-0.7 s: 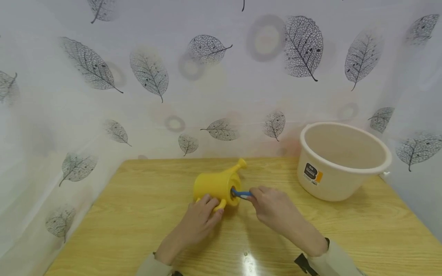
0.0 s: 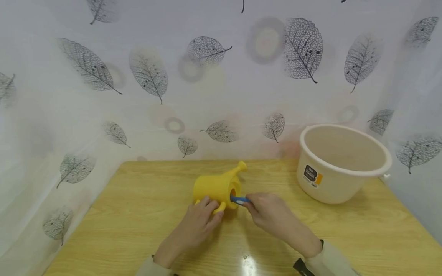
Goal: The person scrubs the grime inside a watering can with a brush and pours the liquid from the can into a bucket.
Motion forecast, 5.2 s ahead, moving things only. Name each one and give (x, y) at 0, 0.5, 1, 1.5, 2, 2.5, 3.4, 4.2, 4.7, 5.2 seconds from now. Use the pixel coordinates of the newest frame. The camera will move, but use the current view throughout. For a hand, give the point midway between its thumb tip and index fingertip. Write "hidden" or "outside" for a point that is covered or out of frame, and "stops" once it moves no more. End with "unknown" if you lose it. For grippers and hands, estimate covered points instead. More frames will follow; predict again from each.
right hand: (247, 207) (246, 206) (247, 201) (244, 204) (245, 203) (244, 199) stops

